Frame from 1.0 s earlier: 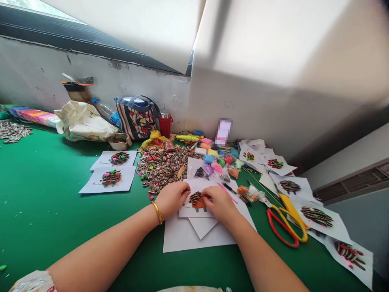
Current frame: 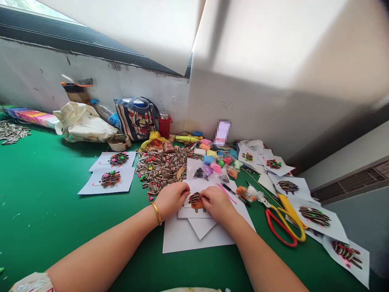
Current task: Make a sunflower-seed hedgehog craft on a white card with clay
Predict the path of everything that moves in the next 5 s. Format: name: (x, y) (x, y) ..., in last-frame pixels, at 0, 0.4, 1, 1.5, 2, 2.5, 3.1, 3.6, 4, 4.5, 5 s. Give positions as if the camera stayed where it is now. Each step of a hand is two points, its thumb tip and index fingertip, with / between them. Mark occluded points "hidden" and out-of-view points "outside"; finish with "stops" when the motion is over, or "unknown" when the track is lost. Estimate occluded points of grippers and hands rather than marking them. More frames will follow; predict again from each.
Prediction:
handful of sunflower seeds: hidden hidden hidden hidden hidden hidden hidden hidden hidden (165, 171) (155, 167)
left hand: (188, 192)/(189, 194) (193, 192)/(191, 192) (198, 192)/(193, 196) (187, 189)/(189, 190) (187, 189)/(189, 190) (187, 189)/(190, 190) (166, 171)/(164, 166) (163, 165)/(166, 164) (165, 165)/(168, 161) (165, 165)/(168, 160) (158, 161)/(157, 160)

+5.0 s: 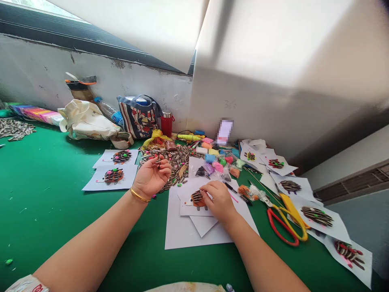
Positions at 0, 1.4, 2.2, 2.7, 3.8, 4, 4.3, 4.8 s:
green clay bits: hidden (206, 195) (167, 235) (126, 278) hidden hidden hidden hidden
small green clay piece: hidden hidden hidden hidden (189, 165) (155, 238) hidden hidden
left hand: (161, 158)/(160, 157) (184, 172)/(189, 175) (186, 177)/(186, 177) (180, 168)/(178, 169) (173, 163)/(171, 164) (175, 164)/(173, 167) (187, 175)/(183, 180) (193, 180)/(193, 185)
right hand: (204, 191)/(200, 191) (206, 185)/(205, 187) (205, 184)/(204, 186) (165, 253)/(154, 259) (191, 165)/(191, 163) (164, 221)/(158, 226) (190, 184)/(191, 179) (210, 187)/(202, 182)

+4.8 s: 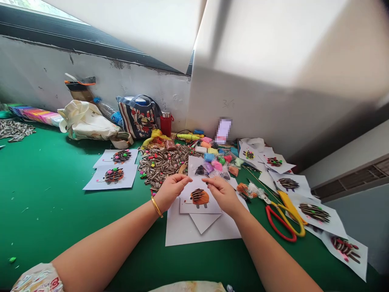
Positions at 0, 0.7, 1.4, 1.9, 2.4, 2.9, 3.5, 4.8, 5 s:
left hand: (192, 178)/(192, 183) (191, 178)/(191, 182) (191, 178)/(191, 182) (192, 178)/(192, 182) (190, 177)/(191, 181) (183, 171)/(198, 180) (184, 174)/(203, 182) (198, 196)/(191, 199) (194, 186)/(189, 191)
right hand: (209, 185)/(201, 181) (211, 197)/(207, 198) (209, 196)/(205, 196) (207, 196)/(204, 197) (207, 196)/(204, 196) (203, 194)/(197, 190) (198, 198)/(195, 193) (203, 196)/(200, 201) (202, 205)/(199, 210)

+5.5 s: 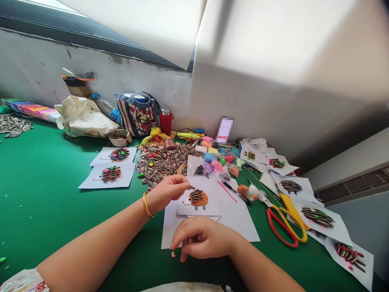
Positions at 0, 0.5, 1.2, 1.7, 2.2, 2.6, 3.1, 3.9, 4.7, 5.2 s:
small orange clay scrap: (173, 254) hidden hidden (200, 244) (190, 259) (181, 274) (181, 274) (181, 274) (181, 274) (160, 287)
single sunflower seed: (192, 187) (194, 191) (206, 193) (217, 184) (207, 192) (207, 190) (200, 197) (205, 192) (203, 193) hidden
left hand: (190, 184)/(186, 189) (195, 189)/(190, 194) (204, 209)/(197, 207) (203, 254)/(203, 255) outside/(177, 282) (199, 251)/(189, 244) (199, 200)/(197, 201) (199, 251)/(199, 250) (199, 250)/(198, 250) (196, 270)/(189, 266)
right hand: (184, 251)/(173, 255) (204, 234)/(199, 232) (207, 193)/(202, 210) (218, 184)/(211, 193) (209, 192)/(207, 193) (210, 189)/(209, 190) (204, 196)/(204, 198) (208, 193)/(207, 195) (207, 193)/(206, 197) (217, 184)/(212, 186)

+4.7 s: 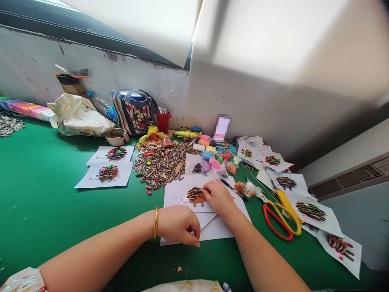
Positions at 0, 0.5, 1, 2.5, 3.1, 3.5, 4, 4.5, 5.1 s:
handful of sunflower seeds: hidden hidden hidden hidden (163, 161) (177, 174) (186, 192) (186, 195) (187, 199)
small orange clay scrap: (179, 268) (159, 282) outside hidden hidden hidden hidden hidden hidden
left hand: (197, 246)/(197, 246) (194, 265)/(187, 262) outside/(112, 284) (166, 158)/(163, 159) (167, 150)/(168, 155) (181, 165)/(179, 168) (193, 182)/(192, 186) (198, 189)/(195, 197) (196, 191)/(192, 199)
right hand: (205, 190)/(203, 194) (214, 181)/(210, 183) (214, 182)/(210, 183) (214, 181)/(209, 183) (143, 270)/(132, 254) (184, 197)/(175, 195) (195, 187)/(195, 188) (198, 192)/(199, 192) (203, 193)/(202, 190)

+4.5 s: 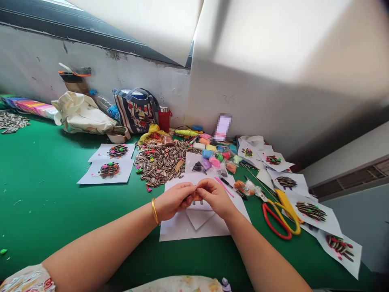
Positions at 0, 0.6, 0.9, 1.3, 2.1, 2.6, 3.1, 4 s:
handful of sunflower seeds: (185, 192) (186, 196) (182, 190) (178, 184) (179, 184) (180, 185) (183, 190) hidden
left hand: (197, 187)/(194, 194) (195, 188)/(191, 196) (192, 184)/(189, 191) (184, 177)/(181, 181) (185, 178)/(182, 182) (185, 176)/(184, 182) (190, 184)/(195, 181) (188, 177)/(189, 180)
right hand: (197, 189)/(198, 189) (202, 190)/(201, 187) (205, 188)/(206, 190) (203, 195)/(200, 196) (200, 194)/(199, 197) (199, 194)/(199, 198) (202, 190)/(199, 190) (202, 193)/(199, 194)

